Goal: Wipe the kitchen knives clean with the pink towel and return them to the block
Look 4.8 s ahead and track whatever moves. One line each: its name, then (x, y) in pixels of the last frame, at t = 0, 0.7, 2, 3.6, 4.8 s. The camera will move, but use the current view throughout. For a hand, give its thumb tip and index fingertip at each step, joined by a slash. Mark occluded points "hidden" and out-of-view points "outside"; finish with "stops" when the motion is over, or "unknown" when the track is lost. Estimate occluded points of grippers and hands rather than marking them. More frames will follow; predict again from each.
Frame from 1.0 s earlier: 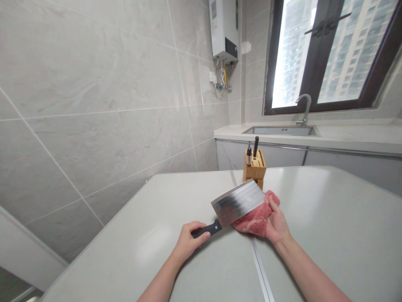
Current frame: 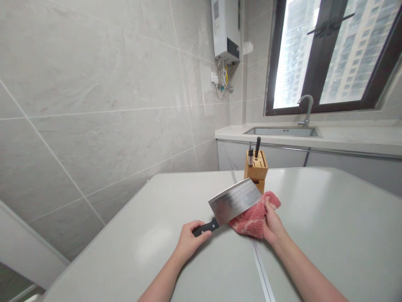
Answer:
steel cleaver with black handle: (229, 206) (225, 204) (240, 197) (232, 201) (236, 211)
pink towel: (254, 219) (248, 215) (234, 211) (230, 236) (244, 226)
left hand: (210, 231)/(208, 231) (209, 230)/(207, 229) (213, 235)/(211, 231) (213, 233)/(212, 230) (215, 238)/(214, 234)
right hand: (265, 196)/(257, 198) (251, 203)/(251, 199) (226, 227)/(219, 210) (229, 218)/(231, 225) (247, 202)/(248, 203)

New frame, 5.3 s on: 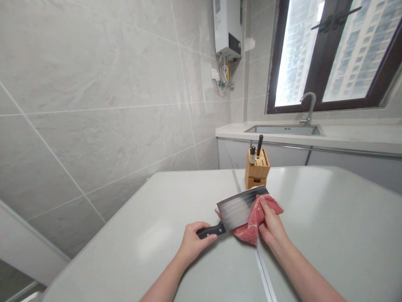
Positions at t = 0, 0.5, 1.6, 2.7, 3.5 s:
steel cleaver with black handle: (237, 211) (234, 206) (238, 202) (240, 202) (237, 202)
pink towel: (253, 221) (252, 224) (233, 239) stops
left hand: (216, 236)/(213, 233) (213, 231)/(211, 229) (217, 233)/(216, 231) (221, 248)/(217, 252) (221, 242)/(214, 250)
right hand: (260, 197)/(260, 198) (259, 199)/(259, 200) (231, 216)/(229, 223) (227, 219)/(228, 220) (225, 221)/(227, 219)

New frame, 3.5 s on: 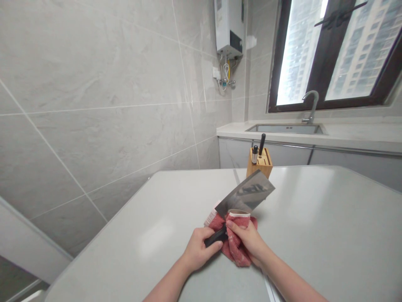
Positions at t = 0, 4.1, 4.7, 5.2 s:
steel cleaver with black handle: (239, 201) (226, 195) (235, 198) (238, 200)
left hand: (223, 242)/(216, 250) (217, 234)/(213, 244) (217, 232)/(214, 247) (209, 223)/(219, 241)
right hand: (228, 220)/(229, 218) (224, 232)/(224, 225) (223, 230)/(225, 230) (224, 228)/(229, 234)

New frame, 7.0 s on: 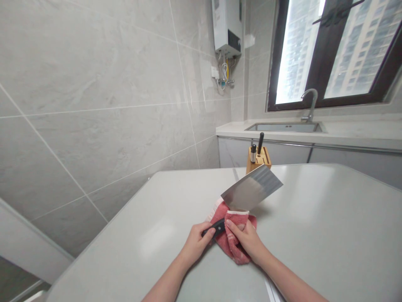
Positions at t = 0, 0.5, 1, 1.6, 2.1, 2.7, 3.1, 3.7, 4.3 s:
left hand: (216, 229)/(217, 238) (215, 228)/(216, 238) (214, 228)/(215, 236) (212, 226)/(214, 234) (211, 226)/(214, 234) (210, 224)/(212, 236) (198, 216)/(212, 234) (206, 220)/(216, 243) (210, 228)/(219, 242)

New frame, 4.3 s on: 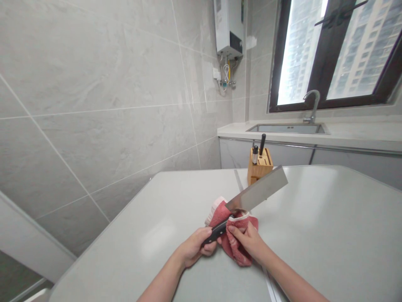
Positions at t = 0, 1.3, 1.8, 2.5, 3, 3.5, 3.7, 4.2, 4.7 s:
steel cleaver with black handle: (249, 198) (250, 200) (243, 196) (253, 206) (253, 204) (246, 199) stops
left hand: (212, 228)/(221, 243) (215, 230)/(221, 239) (217, 233)/(221, 240) (220, 242)/(223, 241) (216, 238)/(226, 242) (215, 239)/(226, 247) (216, 239)/(226, 249) (221, 238)/(228, 246) (220, 239)/(223, 244)
right hand: (228, 226)/(231, 230) (228, 224)/(231, 230) (224, 231)/(223, 232) (231, 220)/(228, 217) (229, 223)/(229, 221) (223, 232)/(226, 212) (222, 233)/(227, 211) (225, 225)/(227, 216) (229, 220)/(227, 222)

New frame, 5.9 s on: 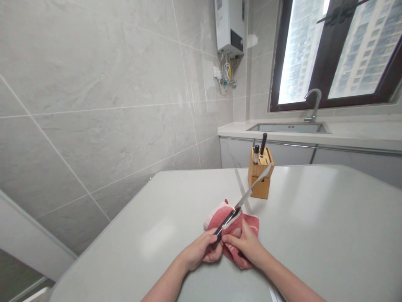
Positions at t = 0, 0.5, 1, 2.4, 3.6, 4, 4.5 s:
steel cleaver with black handle: (246, 195) (250, 197) (244, 193) (239, 192) (241, 190) (243, 192) (245, 191)
left hand: (219, 234)/(225, 242) (218, 236)/(223, 244) (213, 233)/(221, 247) (224, 240)/(221, 250) (222, 238)/(227, 242) stops
right hand: (223, 235)/(227, 217) (225, 231)/(229, 219) (232, 225)/(228, 218) (234, 218)/(229, 218) (222, 242)/(220, 230) (223, 236)/(222, 228) (228, 224)/(228, 219)

